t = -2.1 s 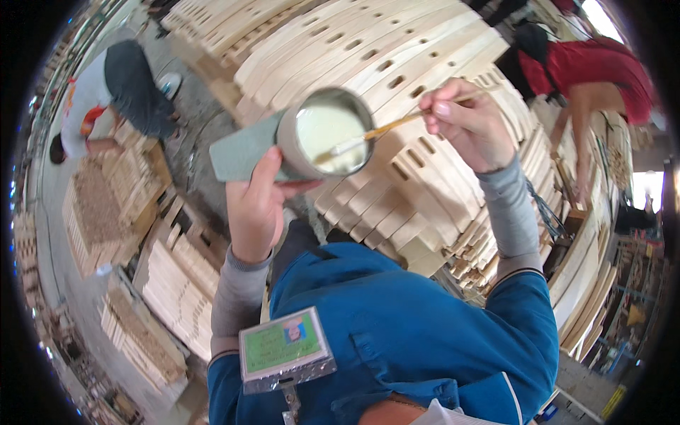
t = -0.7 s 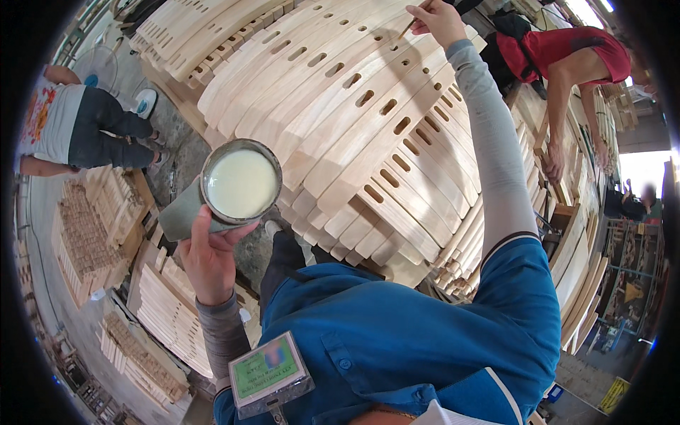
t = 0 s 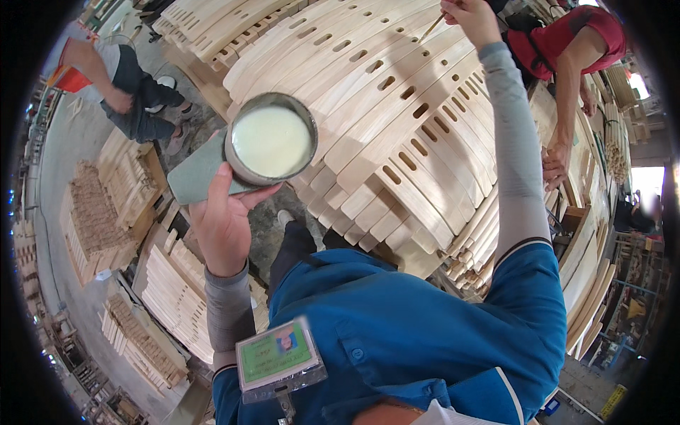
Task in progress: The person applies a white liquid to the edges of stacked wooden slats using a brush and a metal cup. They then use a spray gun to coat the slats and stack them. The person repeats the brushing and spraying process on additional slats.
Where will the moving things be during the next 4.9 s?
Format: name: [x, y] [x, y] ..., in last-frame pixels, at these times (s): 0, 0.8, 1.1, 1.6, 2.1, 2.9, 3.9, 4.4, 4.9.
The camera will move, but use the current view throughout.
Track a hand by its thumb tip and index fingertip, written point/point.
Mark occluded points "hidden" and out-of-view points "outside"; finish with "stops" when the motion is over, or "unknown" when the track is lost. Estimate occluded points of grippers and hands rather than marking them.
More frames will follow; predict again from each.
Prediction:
metal cup with flat gray-green handle: [261, 143] [296, 138] [306, 136] [277, 142] [262, 110] [249, 97] [311, 133] [290, 149] [288, 155]
thin wooden-handled brush: [436, 23] [406, 126] [433, 13] [407, 4] outside outside [403, 105] [441, 75] [438, 74]
left hand: [220, 170]/[233, 144] [250, 156]/[256, 124] [266, 150]/[279, 126] [240, 159]/[253, 138] [224, 129]/[247, 114] [211, 118]/[232, 99] [263, 149]/[279, 123] [248, 169]/[264, 147] [245, 176]/[264, 152]
right hand: [440, 0]/[444, 3] [439, 110]/[439, 115] outside/[454, 2] outside outside outside [454, 80]/[446, 83] [430, 78]/[435, 81] [425, 84]/[428, 82]

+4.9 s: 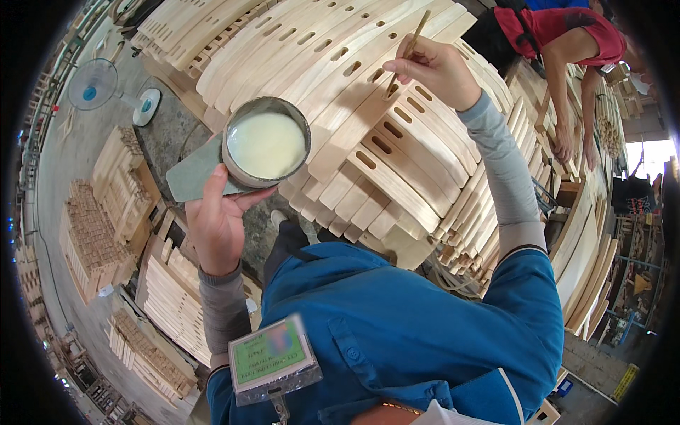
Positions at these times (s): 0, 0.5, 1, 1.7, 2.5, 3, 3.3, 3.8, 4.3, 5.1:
metal cup with flat gray-green handle: [256, 147] [277, 136] [295, 131] [264, 135] [266, 133] [277, 133] [276, 128] [289, 129] [257, 139] [249, 142]
thin wooden-handled brush: [408, 52] [414, 97] [389, 99] [391, 38] [392, 89] [370, 99] [373, 101] [393, 56] [370, 25] [360, 32]
left hand: [215, 170]/[234, 145] [232, 154]/[236, 118] [253, 147]/[262, 119] [226, 156]/[241, 134] [223, 155]/[227, 119] [243, 148]/[244, 119] [240, 144]/[241, 116] [255, 145]/[264, 124] [224, 159]/[236, 138] [217, 163]/[225, 138]
right hand: [395, 63]/[399, 61] [438, 77]/[428, 74] [428, 73]/[425, 77] [377, 45]/[384, 48] [405, 75]/[395, 71] [402, 78]/[396, 81] [382, 88]/[384, 94] [411, 35]/[404, 40] [354, 34]/[360, 35] [356, 33]/[357, 31]

